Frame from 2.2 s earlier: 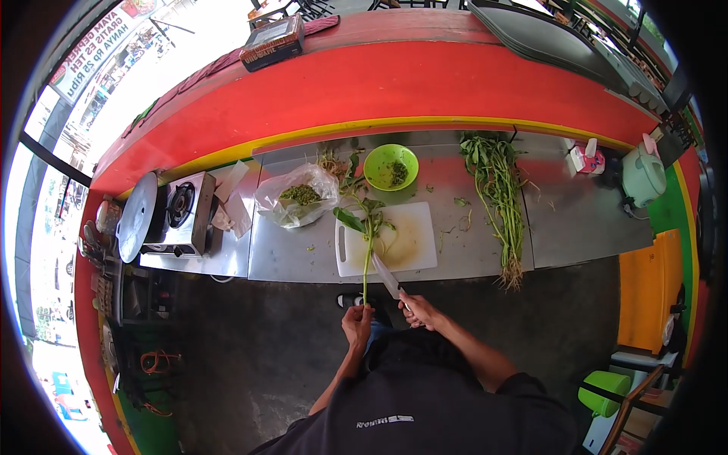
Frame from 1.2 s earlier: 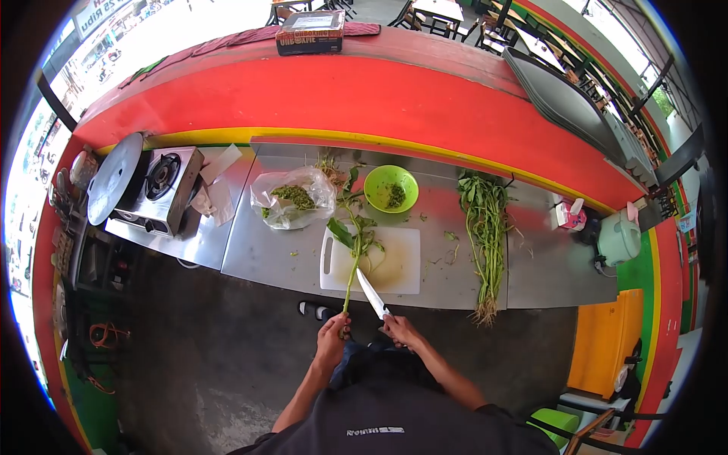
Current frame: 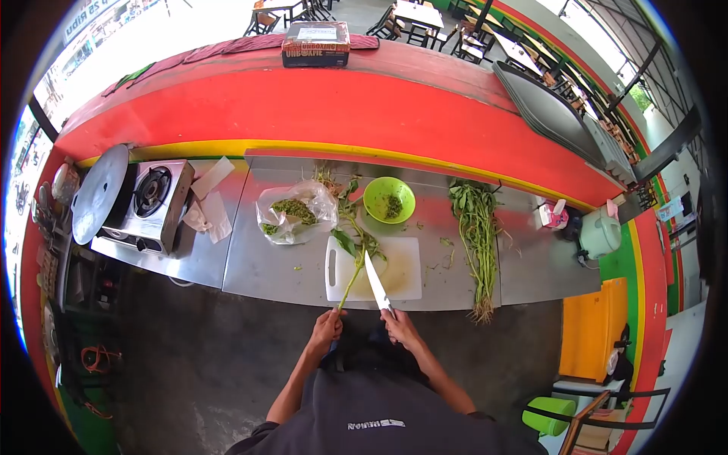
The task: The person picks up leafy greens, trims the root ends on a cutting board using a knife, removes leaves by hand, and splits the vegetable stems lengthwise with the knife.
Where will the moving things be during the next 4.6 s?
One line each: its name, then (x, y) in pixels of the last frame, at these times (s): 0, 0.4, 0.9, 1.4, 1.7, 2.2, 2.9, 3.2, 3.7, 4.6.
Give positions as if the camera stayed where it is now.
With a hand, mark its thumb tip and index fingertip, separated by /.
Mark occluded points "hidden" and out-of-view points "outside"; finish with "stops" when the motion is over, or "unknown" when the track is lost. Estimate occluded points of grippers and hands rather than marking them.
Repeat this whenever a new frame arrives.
kitchen knife: (379, 288) (371, 288) (379, 292) (383, 286) (385, 281) (401, 270) (395, 275) (398, 272) (383, 281) (383, 283)
long water spinach stalk: (359, 259) (351, 261) (364, 270) (373, 282) (373, 276) (406, 258) (406, 255) (408, 255) (370, 263) (341, 217)
left hand: (337, 311)/(343, 316) (331, 316)/(333, 317) (361, 346)/(364, 338) (361, 371)/(365, 368) (364, 368)/(362, 364) (381, 334)/(372, 331) (388, 352)/(385, 345) (385, 345)/(382, 337) (338, 324)/(335, 321) (324, 255)/(330, 252)
right hand: (383, 311)/(384, 322) (374, 311)/(376, 320) (382, 316)/(382, 324) (384, 309)/(383, 317) (385, 307)/(385, 315) (400, 290)/(400, 299) (389, 305)/(393, 313) (392, 298)/(396, 306) (379, 305)/(384, 312) (384, 311)/(386, 318)

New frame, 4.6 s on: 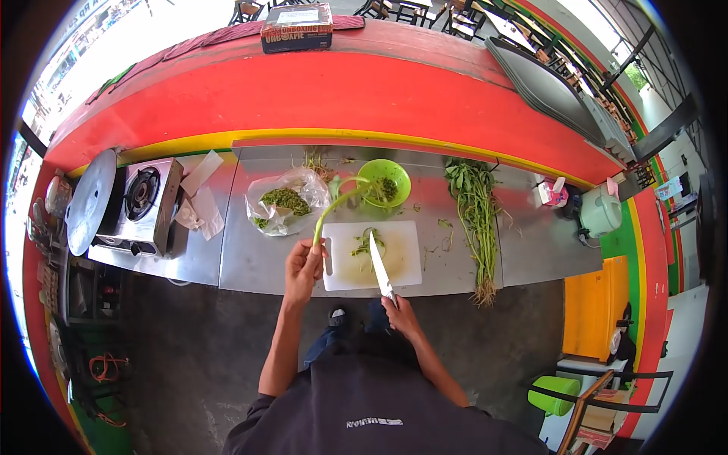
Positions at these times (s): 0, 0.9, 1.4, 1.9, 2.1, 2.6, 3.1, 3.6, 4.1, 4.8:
kitchen knife: (381, 271) (370, 288) (384, 272) (361, 290) (358, 290) (359, 292) (359, 291) (367, 285) (345, 276) (399, 276)
long water spinach stalk: (332, 206) (337, 247) (333, 248) (343, 249) (343, 249) (341, 253) (335, 246) (352, 226) (332, 223) (358, 248)
small leafy sprig: (366, 241) (366, 241) (383, 239) (384, 240) (384, 240) (384, 240) (384, 240) (384, 240) (384, 240) (400, 239)
left hand: (316, 247)/(323, 243) (342, 313)/(338, 315) (332, 304)/(336, 312) (346, 312)/(344, 319) (344, 312)/(342, 319) (339, 311)/(339, 319) (330, 304)/(335, 306) (342, 272)/(343, 268) (324, 277)/(325, 268) (338, 302)/(342, 304)
right hand: (383, 300)/(386, 307) (377, 308)/(379, 316) (389, 296)/(390, 305) (371, 310)/(373, 320) (369, 309)/(371, 320) (369, 311)/(371, 322) (369, 312)/(372, 321) (376, 308)/(377, 319) (356, 298)/(359, 307) (398, 297)/(396, 306)

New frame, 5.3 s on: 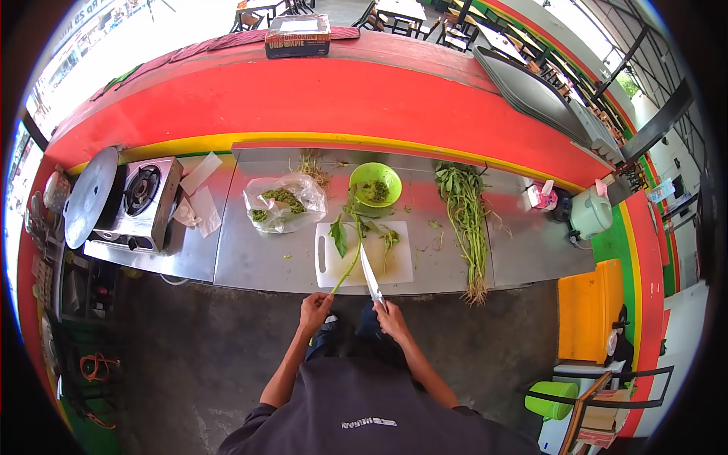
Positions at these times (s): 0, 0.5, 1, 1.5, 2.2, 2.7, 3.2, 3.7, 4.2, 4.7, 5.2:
kitchen knife: (371, 280) (366, 286) (368, 285) (351, 263) (399, 267) (421, 278) (452, 260) (448, 250) (368, 267) (369, 271) (367, 275)
long water spinach stalk: (358, 248) (355, 251) (365, 243) (335, 238) (346, 252) (350, 252) (354, 246) (357, 245) (355, 251) (354, 254) (350, 258)
small leafy sprig: (389, 238) (389, 238) (389, 238) (389, 238) (406, 236) stops
left hand: (332, 296)/(331, 299) (331, 300)/(331, 302) (327, 290)/(329, 288) (304, 286)/(306, 283) (325, 296)/(328, 297) (327, 293)/(329, 295) (334, 285)/(335, 288) (341, 285)/(340, 287) (339, 293)/(339, 288) (336, 300)/(335, 292) (334, 300)/(335, 292)
right hand: (376, 302)/(376, 311) (373, 306)/(370, 316) (373, 306)/(375, 315) (355, 280)/(358, 285) (397, 288)/(400, 294) (420, 296)/(419, 303) (446, 277)/(447, 283) (442, 268)/(442, 276) (373, 288)/(377, 295) stops

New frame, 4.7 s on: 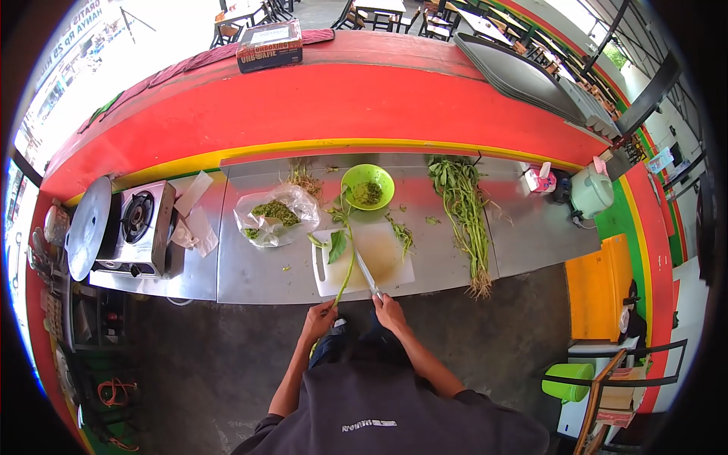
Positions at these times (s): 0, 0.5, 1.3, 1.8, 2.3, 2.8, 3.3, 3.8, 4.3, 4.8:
kitchen knife: (369, 276) (367, 280) (363, 286) (362, 286) (361, 284) (363, 287) (398, 281) (376, 265) (405, 261) (391, 283)
long water spinach stalk: (351, 260) (347, 265) (346, 276) (344, 275) (339, 281) (343, 272) (307, 273) (320, 276) (330, 271) (323, 234)
left hand: (337, 309)/(336, 301) (335, 309)/(335, 301) (326, 318)/(331, 313) (325, 318)/(331, 313) (321, 316)/(328, 312) (309, 315)/(313, 313) (289, 309)/(300, 309) (306, 313)/(314, 313) (318, 304)/(323, 303) (321, 244)/(330, 237)
right hand: (374, 296)/(380, 300) (371, 298)/(378, 302) (369, 305)/(372, 315) (367, 305)/(372, 313) (368, 306)/(376, 310) (367, 304)/(375, 307) (395, 301)/(395, 310) (382, 284)/(386, 290) (402, 282)/(403, 289) (391, 305)/(389, 315)

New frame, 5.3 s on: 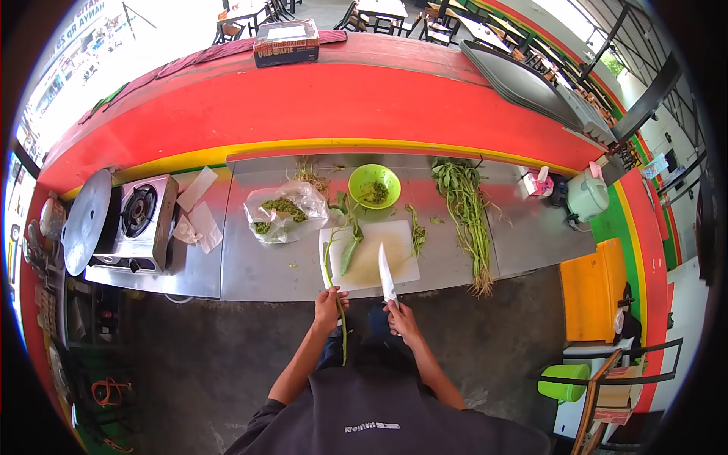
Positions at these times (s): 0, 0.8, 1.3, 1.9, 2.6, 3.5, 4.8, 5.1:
kitchen knife: (387, 280) (354, 280) (351, 282) (397, 277) (381, 269) (371, 283) stops
long water spinach stalk: (330, 276) (339, 284) (325, 257) (326, 280) (341, 259) (346, 296) stops
left hand: (333, 287)/(339, 287) (343, 298)/(348, 300) (323, 277)/(334, 273) (321, 299)/(325, 298) (332, 282)/(334, 276) (328, 316)/(327, 311) (329, 320)/(327, 313) (327, 321)/(327, 317)
right hand: (392, 300)/(389, 311) (360, 300)/(360, 312) (357, 301)/(364, 308) (396, 296)/(397, 305) (387, 290)/(388, 300) (379, 304)/(384, 309) (381, 306)/(382, 319) (376, 307)/(385, 312)

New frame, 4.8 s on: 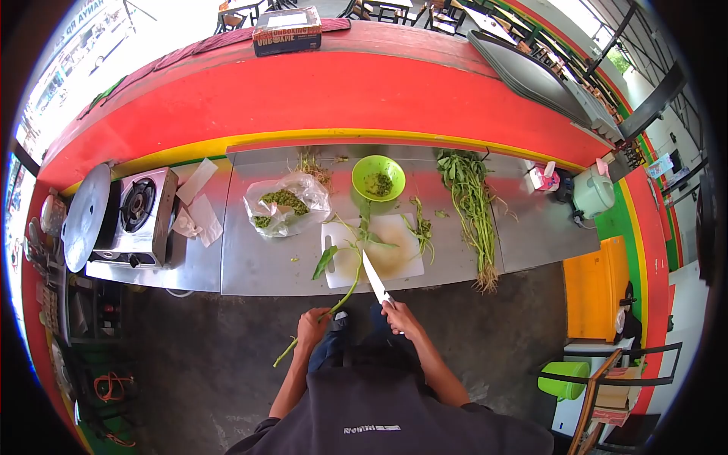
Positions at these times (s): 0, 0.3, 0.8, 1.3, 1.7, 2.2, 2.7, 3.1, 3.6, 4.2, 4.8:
kitchen knife: (375, 281) (373, 280) (416, 267) (389, 263) (424, 244) (402, 249) (405, 271) (399, 269) (399, 269) (380, 278) (381, 276)
long water spinach stalk: (346, 296) (343, 295) (344, 294) (350, 296) (342, 298) (346, 245) (316, 257) (324, 259) (348, 293) (341, 295) (341, 298)
narrow green leaf cutting: hidden hidden (387, 223) (384, 222) (417, 210) stops
left hand: (331, 316)/(328, 309) (329, 318)/(329, 313) (326, 312)/(324, 310) (330, 313)/(329, 311) (320, 317)/(319, 313) (324, 263)/(325, 258) (310, 266)/(309, 262) (315, 271)/(314, 266) (335, 303)/(334, 299) stops
right hand: (384, 302)/(385, 315) (379, 303)/(388, 307) (410, 286)/(407, 297) (396, 287)/(400, 290) (422, 259)/(421, 266) (402, 275)/(401, 285) (404, 293)/(402, 302) (399, 293)/(397, 304) (400, 296)/(400, 304) (389, 300)/(398, 304) (390, 293)/(400, 292)

